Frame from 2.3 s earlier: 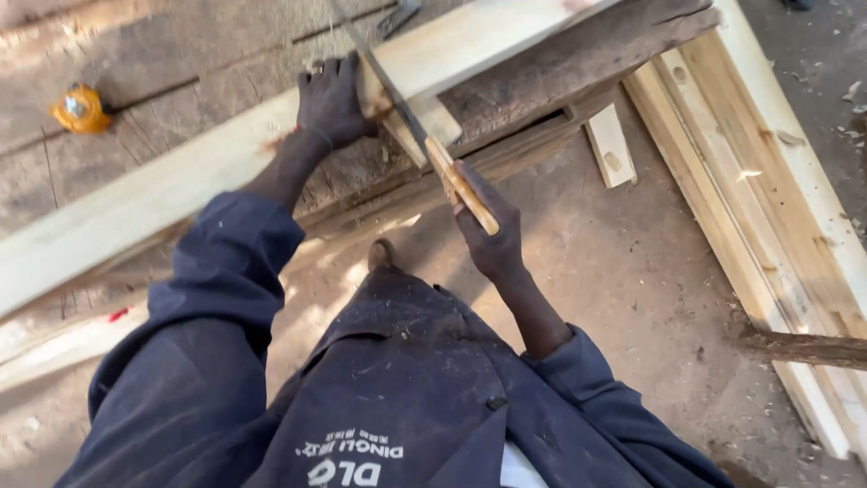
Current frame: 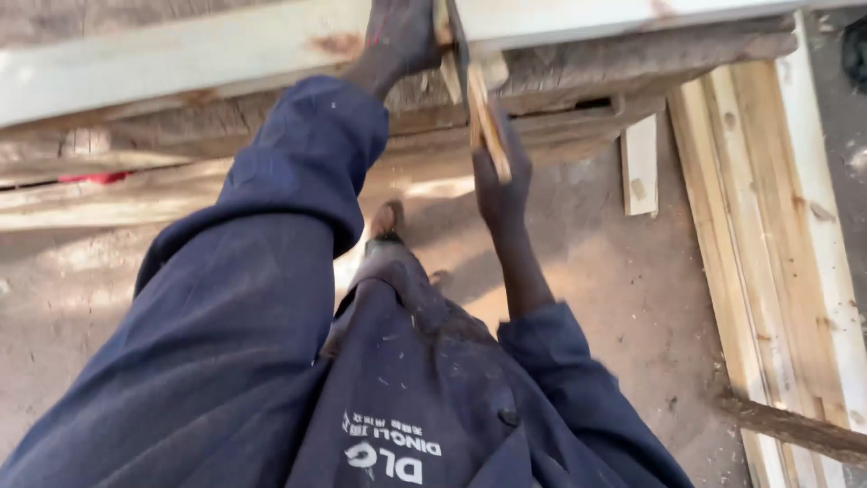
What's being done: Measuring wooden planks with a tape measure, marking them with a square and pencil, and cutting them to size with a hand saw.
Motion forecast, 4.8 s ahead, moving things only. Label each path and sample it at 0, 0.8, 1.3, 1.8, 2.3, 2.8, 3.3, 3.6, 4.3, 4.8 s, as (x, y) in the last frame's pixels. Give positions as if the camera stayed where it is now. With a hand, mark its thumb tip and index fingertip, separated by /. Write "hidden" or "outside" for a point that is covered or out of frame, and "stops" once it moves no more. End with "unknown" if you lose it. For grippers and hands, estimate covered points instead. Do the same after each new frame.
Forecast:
hand saw with wooden handle: (467, 68) (489, 186) (473, 26) (445, 17) outside outside outside outside hidden hidden
long pale plank with a reddish knot: (149, 65) (157, 78) (162, 85) (103, 59) (103, 59) (103, 59) (103, 59) hidden hidden hidden
pale wooden plank section: (637, 14) (637, 14) (637, 14) (637, 14) outside outside outside outside outside (699, 366)
right hand: (481, 142)/(492, 105) (521, 298)/(536, 267) (477, 96)/(486, 61) (449, 67)/(458, 26) outside outside unknown

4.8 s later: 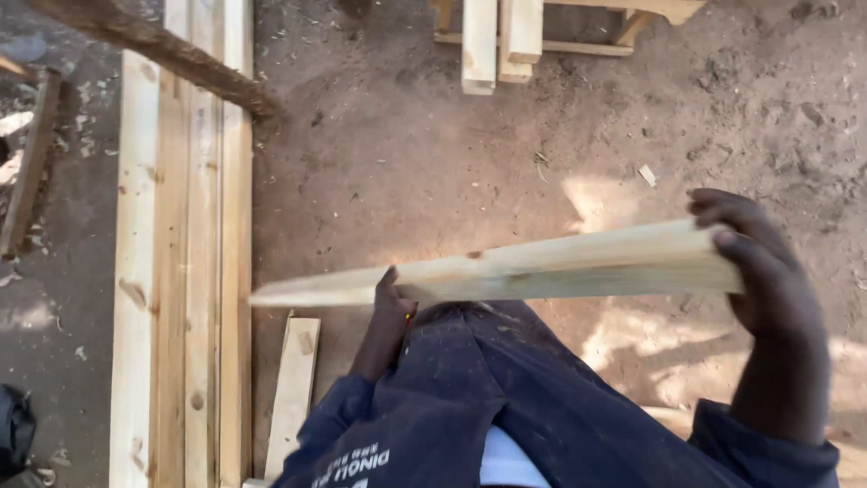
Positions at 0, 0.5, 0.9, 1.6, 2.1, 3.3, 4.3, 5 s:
pale wooden plank section: (467, 275) (542, 181) (576, 103) outside outside outside stops
left hand: (395, 267)/(402, 274) (532, 155)/(501, 171) (612, 87)/(568, 88) outside (509, 39)/(485, 57) (525, 35)/(497, 17) (529, 38)/(498, 27) (612, 156)/(598, 141)
right hand: (712, 243)/(697, 230) (819, 354)/(809, 320) (643, 367)/(655, 355) (606, 111)/(587, 122) (546, 58)/(561, 88) (592, 83)/(586, 98) (603, 102)/(597, 109) (624, 273)/(617, 272)

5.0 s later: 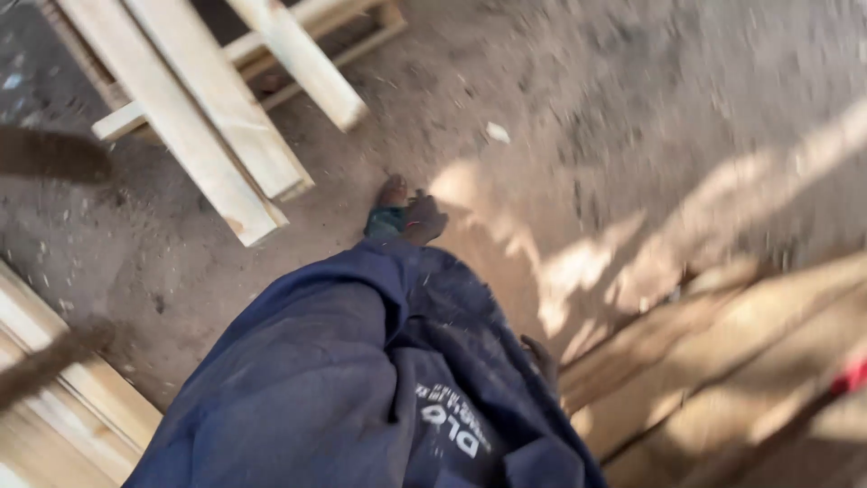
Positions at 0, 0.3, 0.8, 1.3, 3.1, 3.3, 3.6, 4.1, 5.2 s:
left hand: (452, 221)/(431, 206) (547, 346)/(542, 325) (663, 375)/(640, 362) (839, 479)/(800, 458) outside outside outside outside outside
right hand: (527, 346)/(522, 337) outside/(568, 478) outside outside unknown

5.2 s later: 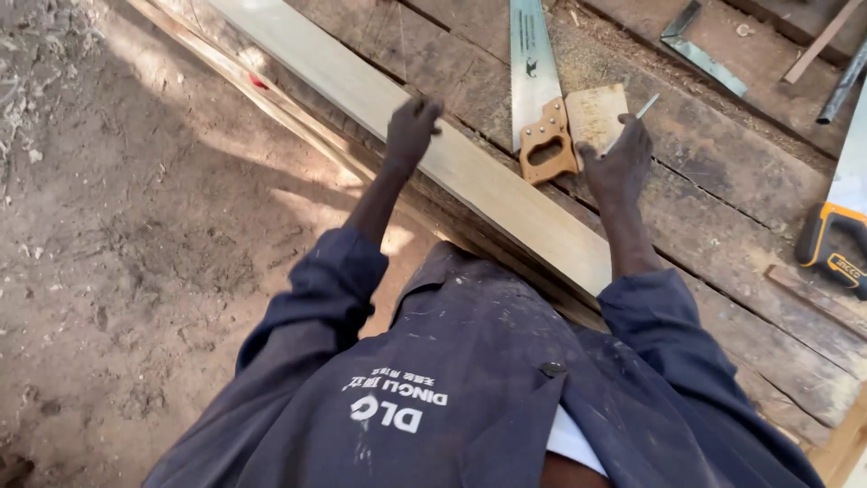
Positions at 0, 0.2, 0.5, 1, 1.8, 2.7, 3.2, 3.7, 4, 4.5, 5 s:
yellow tape measure: outside outside outside (425, 13) (472, 166) (468, 191) (502, 201) (467, 183) (487, 187) (459, 180) (464, 185)
thin silver pen: (633, 122) (652, 115) (592, 133) (618, 96) (487, 122) (483, 153) (508, 164) (492, 152) (504, 159) (487, 152) (481, 150)
small wooden block: (597, 118) (621, 103) (652, 92) stops
left hand: (440, 102)/(439, 113) (429, 30)/(412, 26) outside (444, 25)/(438, 24) (475, 135)/(496, 154) (485, 170)/(488, 175) (453, 132)/(471, 145) (483, 156)/(494, 161) (464, 146)/(479, 155) (471, 149)/(490, 159) (456, 135)/(488, 151)
right hand: (588, 146)/(622, 123) (611, 134)/(643, 114) (560, 160)/(579, 144) (600, 115)/(595, 116) (461, 157)/(481, 142) (452, 192)/(479, 168) (493, 210)/(507, 198) (477, 192)/(494, 180) (486, 193)/(504, 184) (480, 193)/(493, 183) (472, 187)/(487, 179)

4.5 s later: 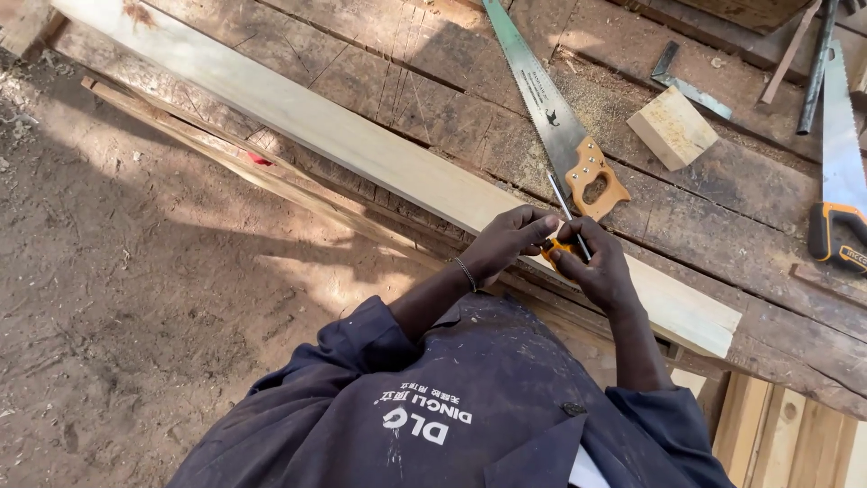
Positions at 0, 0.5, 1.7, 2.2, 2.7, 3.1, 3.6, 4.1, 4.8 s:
yellow tape measure: (554, 248) (555, 252) (578, 256) (571, 259) (694, 326) (628, 291) (460, 187) (493, 206) (781, 368)
thin silver pen: (568, 214) (565, 215) (576, 188) (570, 183) (707, 277) (625, 237) (448, 142) (479, 157) (794, 314)
left hand: (559, 217)/(561, 217) (537, 203)/(555, 209) (586, 246)/(582, 205) (584, 223)/(595, 203) (302, 90)/(322, 87) (324, 123)/(351, 124) (406, 229)/(429, 230) (403, 225)/(422, 226) (607, 261)/(607, 266)
right hand: (554, 251)/(563, 238) (552, 248)/(558, 235) (580, 226)/(571, 228) (575, 225)/(566, 234) (691, 309)/(693, 300) (617, 266)/(621, 265) (446, 166)/(451, 167) (476, 183)/(482, 186) (769, 333)/(769, 334)

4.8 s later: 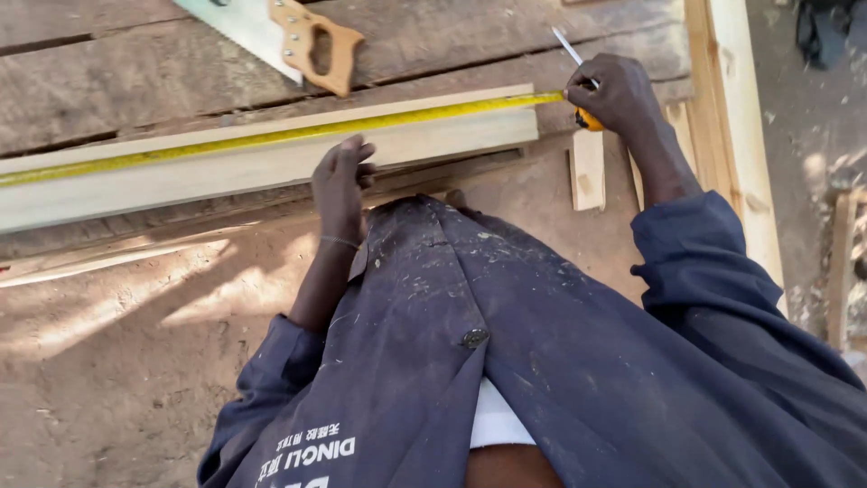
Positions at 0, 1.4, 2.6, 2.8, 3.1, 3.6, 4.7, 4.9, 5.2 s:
yellow tape measure: (591, 115) (572, 115) (573, 118) (574, 119) (573, 118) (569, 119) (364, 135) (336, 105) outside
thin silver pen: (574, 54) (605, 49) (577, 79) (576, 79) (576, 75) (576, 85) (455, 85) (471, 70) (486, 51)
left hand: (356, 142)/(367, 143) (587, 167)/(552, 104) (593, 159)/(553, 98) (593, 160)/(552, 99) (594, 159)/(551, 101) (577, 159)/(547, 99) (298, 108)/(339, 99) (270, 75)/(310, 72) outside
right hand: (566, 89)/(567, 90) (613, 59)/(592, 42) (559, 82)/(551, 89) (557, 85)/(551, 91) (556, 78)/(550, 86) (550, 98)/(555, 98) (419, 71)/(415, 81) (443, 54)/(434, 65) (462, 34)/(456, 50)

